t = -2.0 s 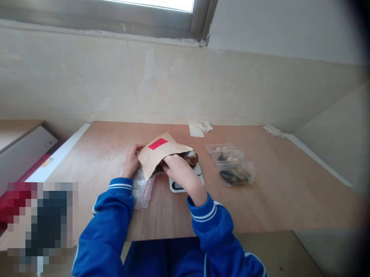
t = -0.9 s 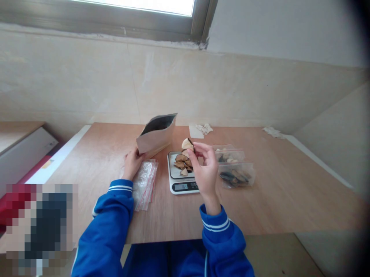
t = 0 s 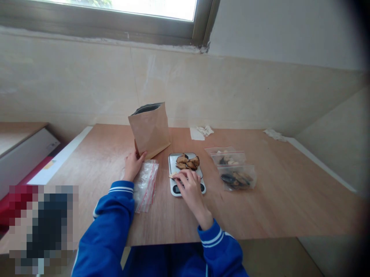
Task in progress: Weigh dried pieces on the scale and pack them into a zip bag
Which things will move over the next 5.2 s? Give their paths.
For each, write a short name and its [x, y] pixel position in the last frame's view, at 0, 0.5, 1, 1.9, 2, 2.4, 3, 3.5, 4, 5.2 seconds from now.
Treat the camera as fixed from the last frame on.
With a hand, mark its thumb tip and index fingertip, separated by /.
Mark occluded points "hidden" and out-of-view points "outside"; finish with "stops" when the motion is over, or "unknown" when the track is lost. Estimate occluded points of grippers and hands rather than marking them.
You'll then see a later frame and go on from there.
pale dried slice: [173, 176] [196, 180] hidden hidden hidden hidden hidden hidden [215, 194] [210, 175]
black dried chunk: hidden hidden hidden [211, 167] [211, 167] [210, 167] [195, 160] stops
small dried piece: [186, 174] [186, 174] [186, 173] [216, 187] stops
left hand: [146, 153]/[142, 151] [145, 153]/[143, 151] [146, 153]/[142, 151] [146, 153]/[143, 151] [146, 153]/[143, 152] [146, 153]/[143, 152] [146, 153]/[143, 151] [146, 153]/[143, 152] [144, 152]/[141, 151] [145, 154]/[137, 145]
right hand: [177, 179]/[173, 178] [201, 179]/[196, 180] [186, 175]/[187, 173] [217, 190]/[220, 189] [220, 186]/[218, 181] [211, 170]/[208, 164] [194, 162]/[191, 158] [208, 163]/[200, 163] [218, 186]/[208, 179] [212, 174]/[213, 171]

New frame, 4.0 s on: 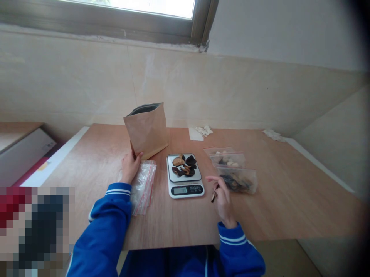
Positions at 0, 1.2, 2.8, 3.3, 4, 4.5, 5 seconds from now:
brown kraft paper pouch: [147, 132] [144, 130] [159, 163] [158, 162] [158, 160] [156, 147] [144, 129]
pale dried slice: [214, 196] [208, 176] [211, 179] stops
brown dried slice: hidden hidden hidden hidden [163, 174] [180, 171] [197, 180]
left hand: [142, 153]/[139, 152] [143, 154]/[134, 145] [143, 157]/[142, 152] [142, 156]/[142, 152] [143, 157]/[141, 151] [143, 156]/[140, 150] [140, 150]/[137, 147]
right hand: [217, 188]/[207, 180] [211, 176]/[212, 172] unknown

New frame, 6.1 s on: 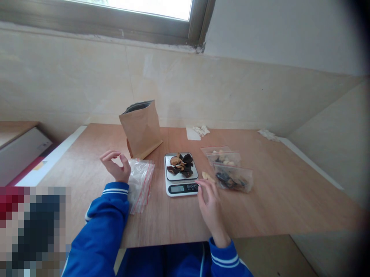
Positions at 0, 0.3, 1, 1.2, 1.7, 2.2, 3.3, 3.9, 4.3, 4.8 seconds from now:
empty clear zip bag: [139, 182] [139, 182] [129, 184] stops
small dried piece: [213, 189] [213, 189] [213, 189] [213, 189] [213, 189] [213, 189] [213, 189] [210, 189] [186, 167] [184, 164]
thin tan and dark dried slice: hidden hidden hidden hidden hidden [192, 169] [207, 170] stops
left hand: [123, 155]/[119, 155] [128, 162]/[132, 161] [141, 189]/[144, 184] stops
right hand: [201, 189]/[196, 183] [214, 206]/[207, 200] [188, 168]/[187, 164] [186, 167]/[186, 165] [194, 163]/[192, 164] [189, 169]/[187, 166] [213, 169]/[212, 165] [212, 195]/[211, 188] [193, 168]/[190, 161] [204, 182]/[200, 176]

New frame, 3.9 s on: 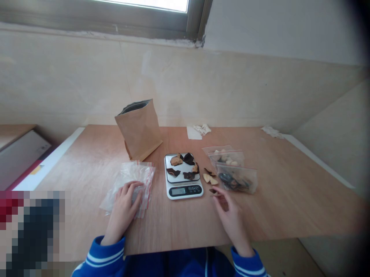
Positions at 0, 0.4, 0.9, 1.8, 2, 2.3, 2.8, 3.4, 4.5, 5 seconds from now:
empty clear zip bag: [127, 185] [127, 185] [127, 185] [127, 185] [127, 185] [127, 185] [127, 185] [127, 185] [150, 203] [154, 209]
small dried piece: [213, 191] [187, 168] [185, 165] stops
thin tan and dark dried slice: [209, 172] [209, 172] [209, 172] [209, 172] [209, 172] [208, 169] [197, 167] [191, 169] stops
dark fan-shaped dried slice: [195, 168] [195, 168] [195, 168] [210, 187] [210, 193] [215, 198] stops
left hand: [141, 192]/[143, 185] [140, 192]/[143, 186] [140, 192]/[143, 186] [141, 192]/[143, 185] [141, 192]/[143, 185] [141, 192]/[143, 185] [140, 192]/[142, 185] [141, 192]/[143, 186] [155, 215]/[151, 196] [138, 209]/[143, 201]
right hand: [215, 197]/[213, 189] [194, 169]/[190, 162] [206, 184]/[202, 177] [213, 185]/[216, 186] [215, 192]/[215, 191] [210, 172]/[206, 170] [201, 169]/[196, 167] [211, 190]/[207, 183] [162, 212]/[150, 217] [169, 203]/[159, 197]

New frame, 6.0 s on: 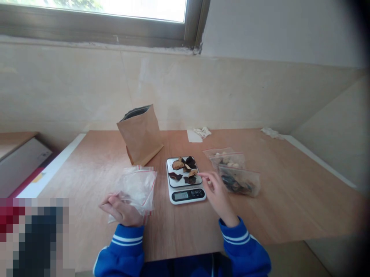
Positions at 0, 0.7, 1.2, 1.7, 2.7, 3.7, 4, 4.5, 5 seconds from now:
black dried chunk: [190, 162] [190, 162] [190, 162] [190, 162] [190, 162] [201, 157] [206, 160] stops
reddish-brown dried slice: [175, 177] [175, 177] [177, 177] [209, 175] [209, 175] [209, 175] [209, 175] [208, 175] [195, 160]
left hand: [110, 198]/[114, 198] [118, 192]/[120, 194] [119, 192]/[123, 192] [118, 192]/[121, 193] [119, 191]/[122, 192] [120, 190]/[122, 191] stops
right hand: [204, 178]/[197, 175] [197, 173]/[191, 171] [185, 177]/[182, 178] [218, 190]/[213, 186] [216, 197]/[212, 187] [203, 155]/[202, 154] [210, 158]/[208, 154] [209, 180]/[206, 173] [198, 162]/[195, 161]

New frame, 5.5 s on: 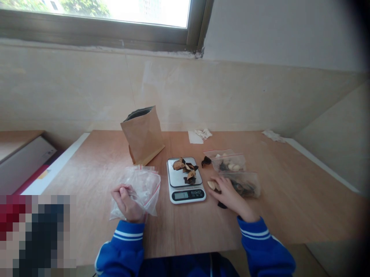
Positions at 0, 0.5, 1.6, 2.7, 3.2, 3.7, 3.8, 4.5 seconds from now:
pale dried slice: [213, 185] [187, 168] [177, 174] stops
dark fan-shaped dried slice: [222, 205] hidden [213, 195] [184, 183] stops
right hand: [212, 186]/[208, 178] [188, 173]/[188, 167] [208, 194]/[211, 184] [184, 183]/[178, 182] [193, 188]/[189, 182] [209, 187]/[204, 183] [206, 182]/[201, 178] [188, 167]/[189, 167]

